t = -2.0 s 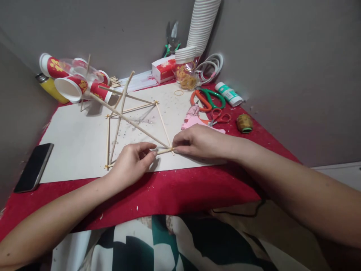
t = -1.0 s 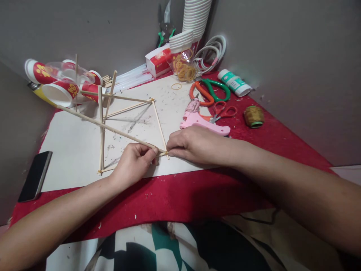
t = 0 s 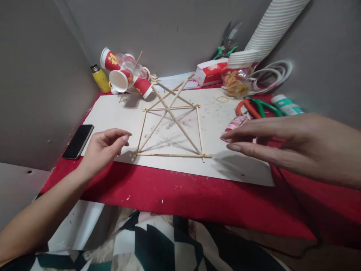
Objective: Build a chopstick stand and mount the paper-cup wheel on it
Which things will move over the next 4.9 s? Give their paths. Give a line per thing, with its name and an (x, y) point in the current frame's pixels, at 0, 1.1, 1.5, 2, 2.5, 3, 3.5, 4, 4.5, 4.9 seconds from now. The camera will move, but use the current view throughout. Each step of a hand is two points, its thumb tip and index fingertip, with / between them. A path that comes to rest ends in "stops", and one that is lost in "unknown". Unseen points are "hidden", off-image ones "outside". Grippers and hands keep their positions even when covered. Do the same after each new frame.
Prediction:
wooden chopstick stand: (170, 126) (165, 124) (167, 123) (166, 122) (169, 121) (168, 121) (167, 120) (166, 120) (170, 122) (171, 121)
left hand: (130, 138)/(131, 138) (174, 92)/(175, 91) (177, 81)/(175, 85) (177, 75)/(171, 83) (172, 84)/(170, 85) (142, 129)/(143, 125) (141, 156)/(142, 151) (144, 152)/(136, 153) (143, 155)/(139, 153) (143, 155)/(138, 154)
right hand: (239, 144)/(223, 142) (179, 142)/(180, 147) (181, 147)/(182, 153) (183, 147)/(185, 154) (185, 142)/(191, 151) (189, 148)/(193, 155) (188, 149)/(197, 158) (193, 151)/(196, 153) (194, 153)/(200, 158) (192, 153)/(201, 159)

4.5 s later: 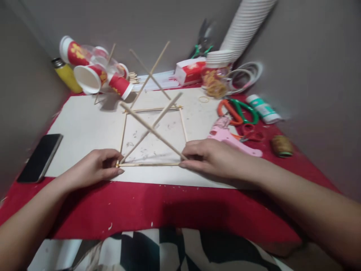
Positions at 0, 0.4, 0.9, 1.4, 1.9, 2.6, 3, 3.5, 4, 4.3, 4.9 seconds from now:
left hand: (123, 171)/(120, 168) (123, 171)/(119, 170) (123, 173)/(119, 170) (115, 154)/(117, 149) (117, 148)/(116, 145) (121, 139)/(124, 132) (117, 131)/(118, 125) (138, 105)/(138, 93) (149, 81)/(147, 87) (150, 75)/(148, 82) (147, 84)/(149, 77)
right hand: (180, 164)/(187, 168) (178, 163)/(188, 169) (177, 166)/(188, 169) (179, 163)/(192, 165) (180, 162)/(186, 166) (179, 160)/(188, 165) (180, 159)/(187, 165) (179, 158)/(186, 163) (178, 156)/(185, 165) stops

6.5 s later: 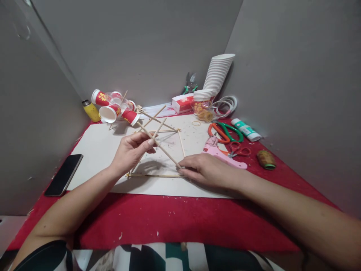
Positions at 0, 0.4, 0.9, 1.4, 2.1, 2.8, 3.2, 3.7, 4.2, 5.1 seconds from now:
wooden chopstick stand: (156, 145) (157, 148) (157, 146) (157, 145) (157, 145) (157, 146) (159, 148) (160, 149) stops
left hand: (158, 141)/(156, 143) (157, 142)/(155, 146) (154, 141)/(154, 147) (156, 142)/(154, 147) (155, 151)/(158, 148) (139, 159)/(148, 158) (132, 136)/(130, 131) (138, 135)/(139, 135) stops
right hand: (179, 171)/(182, 176) (188, 147)/(183, 150) (159, 126)/(156, 119) (151, 123)/(150, 123) (149, 114)/(151, 116) (145, 122)/(144, 122) (143, 120)/(145, 123) (153, 120)/(155, 120) (141, 132)/(142, 128) (140, 129)/(140, 131)

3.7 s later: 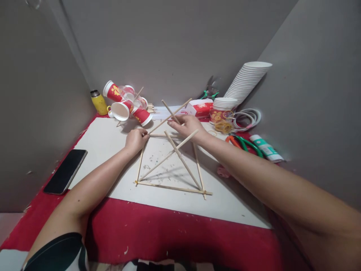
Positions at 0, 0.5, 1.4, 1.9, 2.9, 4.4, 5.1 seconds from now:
right hand: (169, 123)/(169, 123) (152, 134)/(154, 130) (151, 130)/(151, 133) (151, 130)/(150, 133) (151, 130)/(150, 134) (151, 129)/(151, 130) (150, 128)/(149, 130)

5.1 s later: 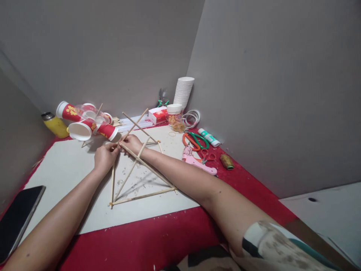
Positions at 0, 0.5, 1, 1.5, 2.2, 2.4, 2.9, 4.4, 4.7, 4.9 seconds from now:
clear bag of rubber bands: (177, 124) (177, 124) (179, 123) (180, 123) (185, 121) (186, 122) (189, 120) (185, 122) stops
right hand: (119, 144)/(118, 146) (130, 150)/(131, 152) (180, 121)/(180, 115) (182, 123)/(179, 118) (188, 116)/(185, 116) (190, 115)/(187, 118) (196, 106)/(195, 112) (187, 110)/(185, 110) unknown

